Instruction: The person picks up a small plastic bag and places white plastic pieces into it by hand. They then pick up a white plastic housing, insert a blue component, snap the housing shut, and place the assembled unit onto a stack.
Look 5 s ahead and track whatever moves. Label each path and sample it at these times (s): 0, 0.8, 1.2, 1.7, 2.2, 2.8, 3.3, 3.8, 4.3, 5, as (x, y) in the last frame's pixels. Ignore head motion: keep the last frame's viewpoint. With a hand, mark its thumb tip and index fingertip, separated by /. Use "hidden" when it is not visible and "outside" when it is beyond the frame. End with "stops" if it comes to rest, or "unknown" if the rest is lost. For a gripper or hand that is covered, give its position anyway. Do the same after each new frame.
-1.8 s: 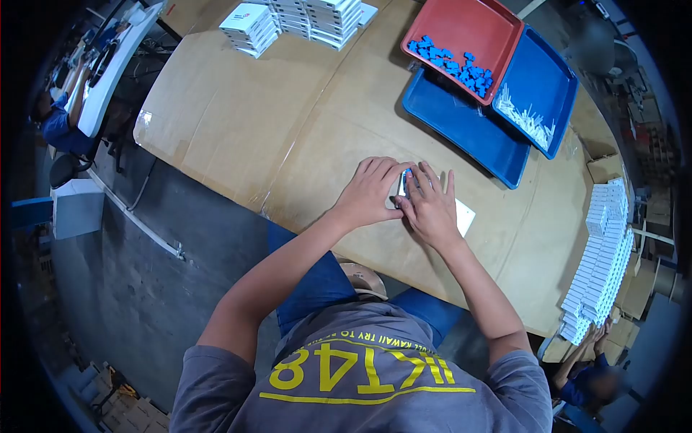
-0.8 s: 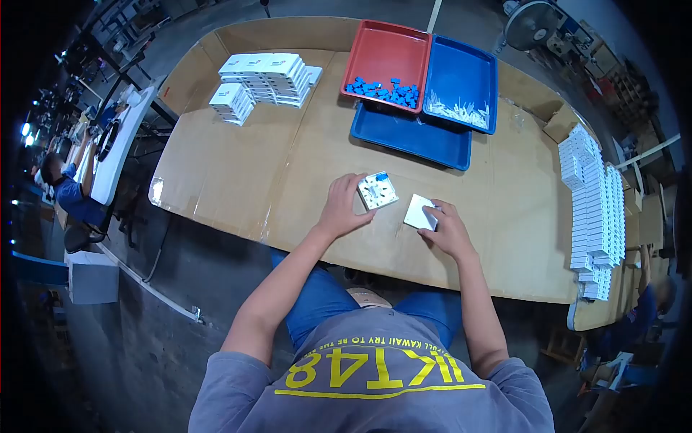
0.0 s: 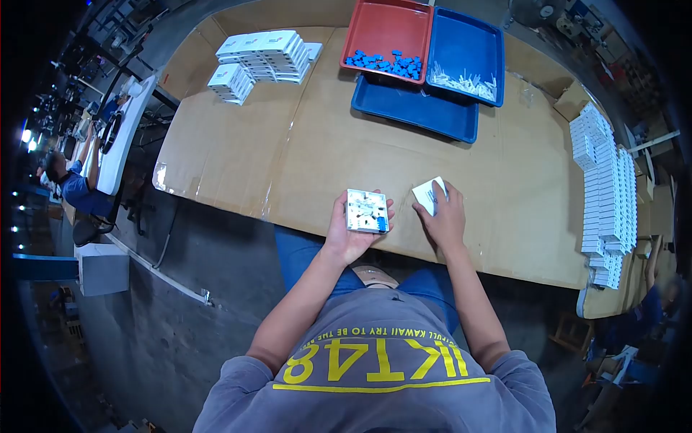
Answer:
white plastic housing base with blue insert: (367, 211) (392, 221) (399, 226) (397, 227) (396, 229) (388, 231) (383, 227) (398, 216) (399, 220) (398, 222)
white plastic housing lid: (430, 196) (441, 190) (413, 207) (400, 213) (400, 217) (395, 223) (394, 225) (420, 198) (405, 198) (399, 208)
left hand: (346, 192)/(380, 193) (372, 198)/(411, 207) (378, 202)/(414, 209) (378, 205)/(409, 208) (379, 206)/(410, 213) (375, 204)/(405, 207) (360, 201)/(398, 204) (376, 193)/(410, 197) stops
right hand: (420, 205)/(439, 183) (463, 175)/(433, 163) (417, 202)/(402, 191) (405, 212)/(392, 199) (401, 211)/(390, 208) (396, 229)/(385, 206) (394, 245)/(382, 208) (427, 189)/(405, 175) (410, 202)/(394, 186) (401, 206)/(388, 198)

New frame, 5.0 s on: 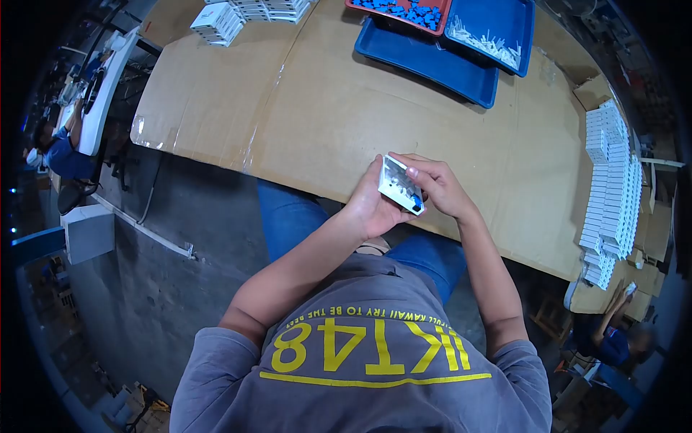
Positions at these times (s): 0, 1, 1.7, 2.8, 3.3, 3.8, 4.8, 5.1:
white plastic housing base with blue insert: (399, 186) (392, 193) (390, 189) (437, 210) (428, 175) (425, 182) (417, 188) (412, 183)
white plastic housing lid: (402, 170) (404, 184) (403, 188) (438, 217) (433, 187) (426, 193) (416, 196) (410, 191)
left hand: (380, 155)/(414, 164) (377, 156)/(408, 162) (391, 153)/(416, 158) (434, 232)/(453, 200) (429, 199)/(430, 164) (418, 201)/(417, 174) (418, 203)/(417, 178) (415, 198)/(410, 172)
right hand: (407, 170)/(391, 158) (401, 200)/(394, 160) (397, 216)/(394, 158) (453, 228)/(455, 197) (454, 199)/(459, 176) (434, 202)/(438, 179) (427, 204)/(434, 185) (423, 205)/(431, 181)

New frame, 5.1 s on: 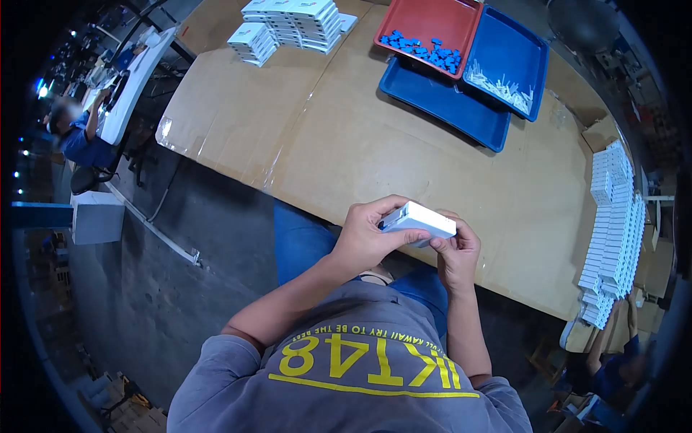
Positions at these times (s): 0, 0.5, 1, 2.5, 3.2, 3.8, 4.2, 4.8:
left hand: (421, 234)/(419, 210) (416, 227)/(412, 206) (418, 230)/(416, 190) (414, 236)/(417, 208) (421, 238)/(421, 211) (416, 219)/(412, 197) (413, 240)/(413, 219) (415, 237)/(415, 220)

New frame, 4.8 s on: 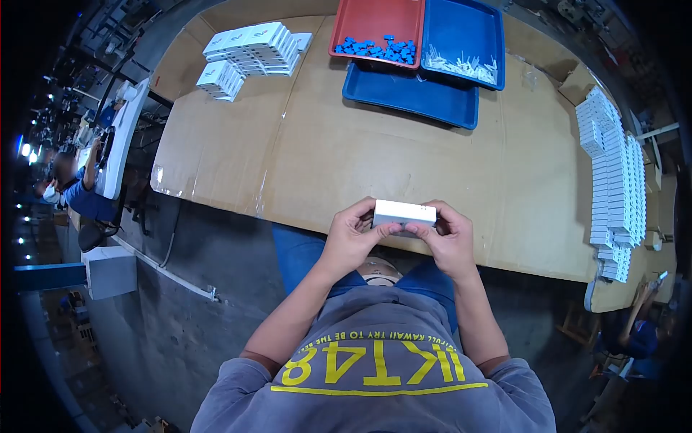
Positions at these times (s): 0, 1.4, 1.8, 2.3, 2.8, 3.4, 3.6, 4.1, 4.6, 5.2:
white plastic housing base with blue insert: (405, 213) (388, 225) (389, 215) (403, 204) (394, 214) (381, 211) (382, 214) (409, 216) (396, 198) (446, 184)
white plastic housing lid: (404, 222) (386, 232) (390, 224) (401, 214) (395, 222) (382, 218) (383, 221) (403, 217) (394, 191) (449, 189)
left hand: (396, 229)/(394, 212) (391, 227)/(387, 202) (389, 228)/(386, 214) (391, 225)/(386, 202) (391, 227)/(385, 207) (383, 223)/(381, 208) (384, 225)/(382, 210) (390, 208)/(392, 174) (392, 210)/(384, 194) (391, 225)/(390, 210)
right hand: (410, 227)/(413, 211) (397, 231)/(398, 203) (401, 226)/(404, 211) (411, 217)/(415, 194) (403, 222)/(405, 211) (396, 222)/(396, 204) (395, 224)/(397, 211) (414, 208)/(395, 204) (395, 228)/(427, 181) (428, 207)/(460, 170)

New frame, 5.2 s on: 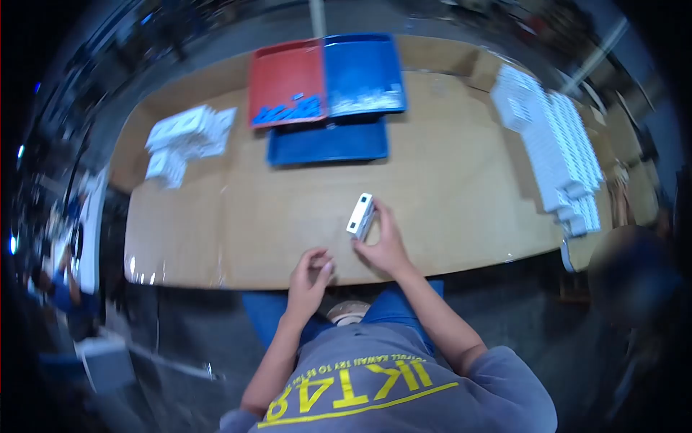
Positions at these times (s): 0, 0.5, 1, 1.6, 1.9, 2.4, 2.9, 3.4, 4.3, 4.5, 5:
white plastic housing base with blue insert: (361, 215) (508, 205) (526, 155) (521, 128) (519, 129) (518, 126) (518, 126) (518, 126) hidden hidden hidden
white plastic housing lid: (367, 219) (508, 208) (525, 159) (520, 130) (520, 131) (520, 129) (520, 129) (520, 129) hidden hidden hidden
left hand: (328, 265)/(324, 252) (373, 253)/(372, 244) (395, 245)/(390, 228) (406, 249)/(393, 224) (406, 247)/(390, 221) (403, 250)/(386, 222) (303, 213)/(300, 204) (196, 201)/(197, 194) (204, 210)/(200, 196) stops
right hand: (358, 240)/(375, 198) (490, 210)/(520, 202) (510, 155)/(534, 159) (511, 126)/(530, 131) (508, 127)/(517, 132) (481, 158)/(486, 149) (371, 185)/(370, 182) (261, 96)/(263, 95) (191, 125)/(192, 119) (188, 132)/(190, 130) (186, 132)/(188, 131)

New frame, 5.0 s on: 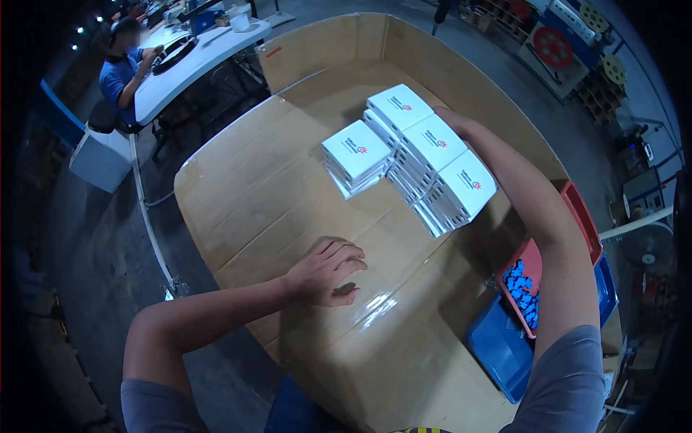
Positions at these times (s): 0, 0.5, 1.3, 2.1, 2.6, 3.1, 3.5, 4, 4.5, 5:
white plastic housing with cover: hidden (463, 99) outside outside outside outside outside outside outside outside
left hand: (355, 291)/(363, 268) (353, 292)/(358, 272) (413, 374)/(420, 347) outside outside outside outside outside outside outside
right hand: (414, 129)/(413, 128) (468, 105)/(471, 97) outside outside outside outside outside outside outside outside

